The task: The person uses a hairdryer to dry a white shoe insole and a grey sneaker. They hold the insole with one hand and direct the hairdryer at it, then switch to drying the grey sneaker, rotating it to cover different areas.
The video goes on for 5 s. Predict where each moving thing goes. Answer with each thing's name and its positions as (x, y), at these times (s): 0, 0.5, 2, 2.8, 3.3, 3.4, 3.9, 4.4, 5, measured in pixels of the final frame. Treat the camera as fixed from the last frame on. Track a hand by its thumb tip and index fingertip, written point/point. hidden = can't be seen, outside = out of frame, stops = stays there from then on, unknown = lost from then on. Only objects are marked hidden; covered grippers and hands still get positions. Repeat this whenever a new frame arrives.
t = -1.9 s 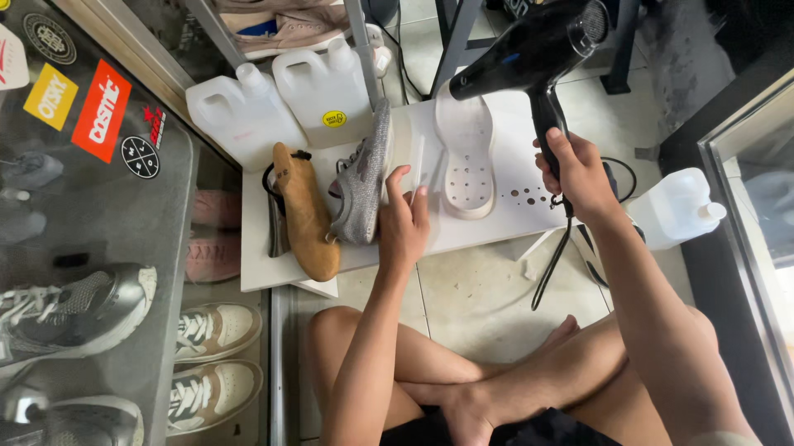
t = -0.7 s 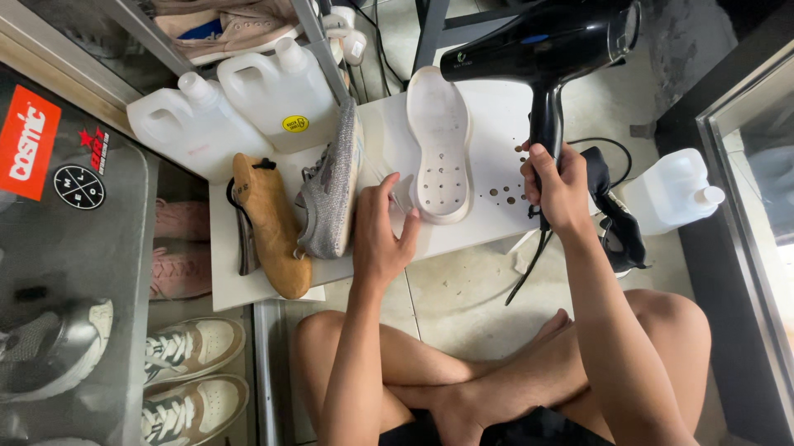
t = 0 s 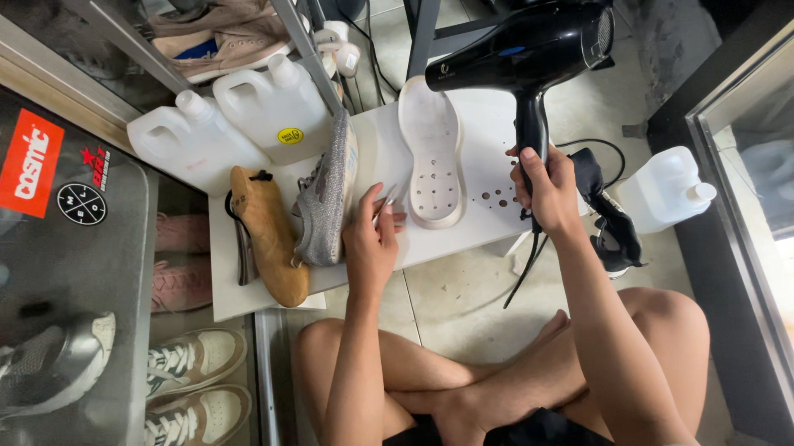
black hairdryer: (528, 56) (523, 60) (519, 58) (527, 53) (533, 43) (538, 47) (511, 57) (516, 56) (519, 57)
white perforated shoe insole: (432, 152) (432, 152) (429, 150) (414, 141) (396, 139) stops
left hand: (384, 208)/(380, 186) (409, 211)/(400, 187) (445, 214)/(399, 160) (403, 196)/(364, 165) (384, 200)/(364, 176) (386, 198)/(362, 174) (402, 192)/(365, 165) stops
right hand: (526, 149)/(511, 157) (529, 150)/(510, 159) (529, 150)/(510, 156) (538, 143)/(513, 154) (519, 129)/(507, 141) (519, 134)/(509, 143) (521, 138)/(500, 154) (499, 150)/(501, 166) (496, 154)/(499, 162)

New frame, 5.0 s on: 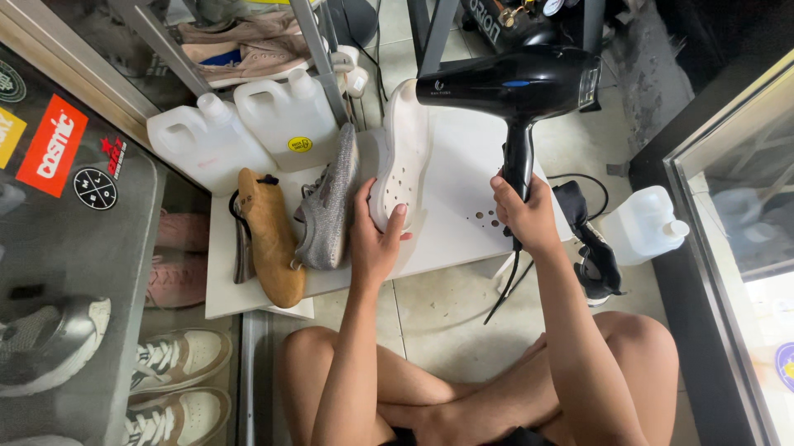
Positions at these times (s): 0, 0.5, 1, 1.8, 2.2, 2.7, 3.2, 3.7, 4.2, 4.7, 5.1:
black hairdryer: (517, 92) (528, 90) (519, 91) (522, 91) (521, 91) (515, 92) (507, 93) (501, 94) (493, 104) (497, 115) (514, 92)
left hand: (401, 205)/(373, 180) (401, 206)/(374, 180) (400, 207)/(373, 179) (383, 207)/(377, 181) stops
right hand: (492, 177)/(494, 184) (513, 165)/(500, 182) (505, 167)/(499, 185) (507, 166)/(498, 183) (508, 166)/(499, 183) (506, 168)/(497, 184) (502, 172)/(494, 187) (499, 176)/(491, 190) (496, 190)/(490, 198) (496, 203)/(492, 210) (517, 171)/(508, 182)

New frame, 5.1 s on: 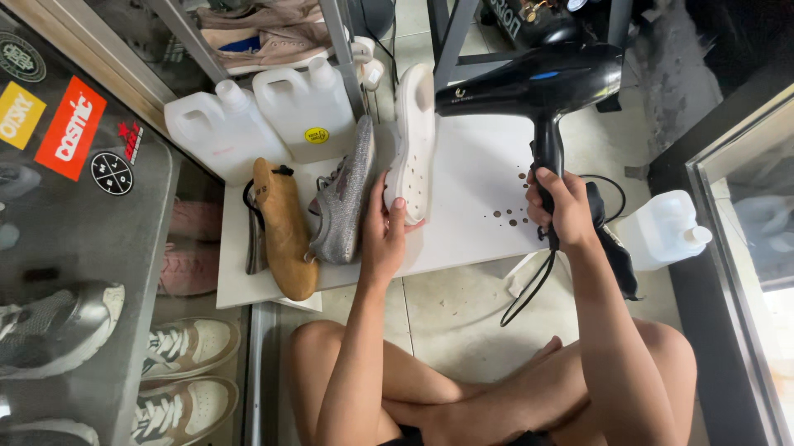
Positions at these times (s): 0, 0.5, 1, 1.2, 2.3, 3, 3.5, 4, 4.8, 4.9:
black hairdryer: (541, 88) (531, 95) (521, 101) (515, 105) (497, 149) (503, 151) (523, 139) (520, 133) (531, 136) (528, 141)
white perforated shoe insole: (412, 146) (410, 142) (406, 137) (403, 136) (385, 119) (385, 124) (391, 128) (404, 132) stops
left hand: (398, 197)/(383, 168) (400, 199)/(383, 167) (396, 197)/(379, 166) (394, 197)/(377, 166) (375, 202)/(358, 171) (375, 208)/(361, 174) (377, 207)/(365, 174) (384, 208)/(374, 174) stops
right hand: (539, 170)/(529, 181) (532, 180)/(523, 189) (531, 185)/(525, 203) (528, 191)/(523, 206) (531, 231)/(529, 241) (549, 225)/(525, 237) (569, 210)/(539, 242) (555, 211)/(528, 221) (560, 216)/(534, 229) (557, 220)/(533, 232)

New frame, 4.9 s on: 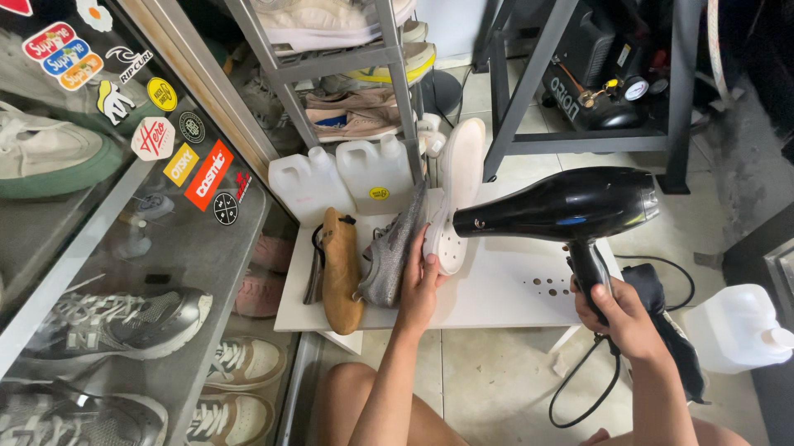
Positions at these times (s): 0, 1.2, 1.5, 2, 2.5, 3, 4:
black hairdryer: (569, 211) (546, 230) (549, 231) (549, 235) (552, 237) (548, 245) (555, 240)
right hand: (595, 287)/(574, 298) (582, 299)/(567, 307) (583, 301)/(568, 308) (580, 305)/(567, 307) (579, 307)/(571, 311) stops

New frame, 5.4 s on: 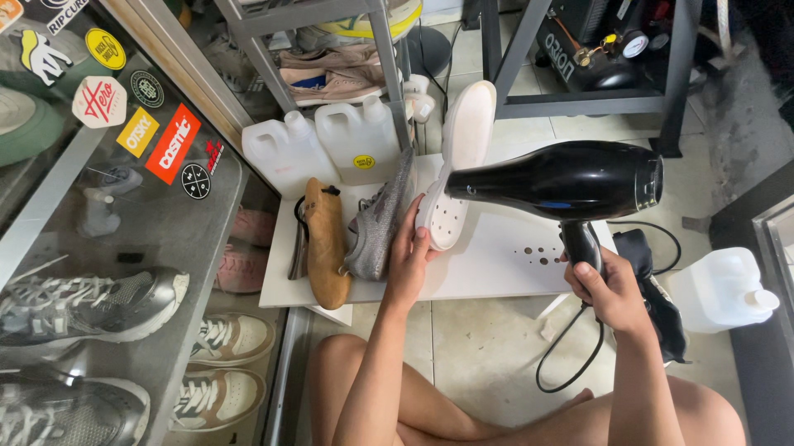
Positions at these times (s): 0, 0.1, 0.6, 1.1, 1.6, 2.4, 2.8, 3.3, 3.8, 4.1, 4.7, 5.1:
black hairdryer: (568, 187) (566, 189) (559, 201) (553, 209) (551, 216) (547, 220) (550, 218) (558, 210) (558, 208) (560, 203) (563, 200) (567, 196)
white perforated shoe insole: (458, 165) (459, 164) (458, 163) (457, 158) (458, 158) (455, 157) (452, 156) (443, 155) (445, 155) (446, 157) stops
right hand: (579, 264)/(567, 266) (578, 265)/(566, 267) (578, 273)/(564, 274) (578, 281)/(565, 282) (579, 286)/(562, 285) (576, 288)/(567, 288) (575, 286)/(572, 291) (577, 281)/(570, 283) (575, 279)/(569, 281) (577, 275)/(568, 277) stops

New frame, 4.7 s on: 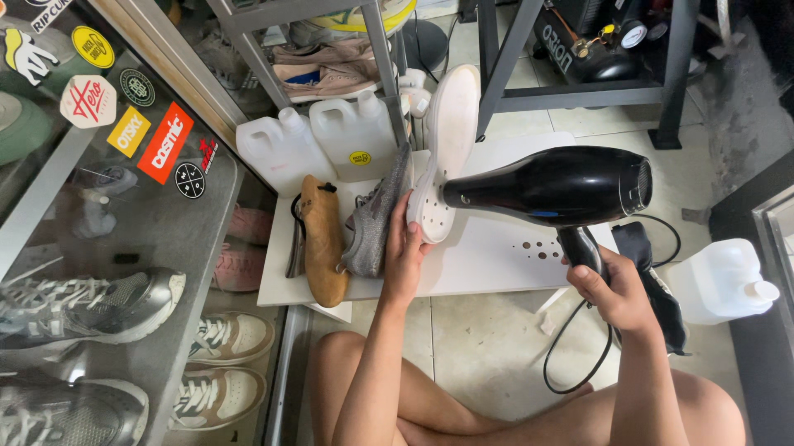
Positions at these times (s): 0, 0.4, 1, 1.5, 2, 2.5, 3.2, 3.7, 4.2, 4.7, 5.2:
black hairdryer: (561, 193) (565, 189) (568, 186) (570, 185) (569, 189) (565, 197) (558, 207) (555, 215) (549, 222) (554, 218) (553, 212)
white perforated shoe insole: (445, 152) (448, 154) (453, 155) (457, 157) (461, 158) (460, 158) (457, 156) (455, 155) (449, 153) (445, 151) (436, 151)
right hand: (576, 267)/(567, 269) (578, 264)/(569, 265) (579, 262)/(569, 264) (581, 262)/(569, 263) (583, 265)/(569, 264) (581, 272)/(568, 269) (579, 278)/(566, 277) (579, 283)/(567, 282) (578, 286)/(574, 290) (578, 284)/(576, 288) (575, 280)/(572, 282)

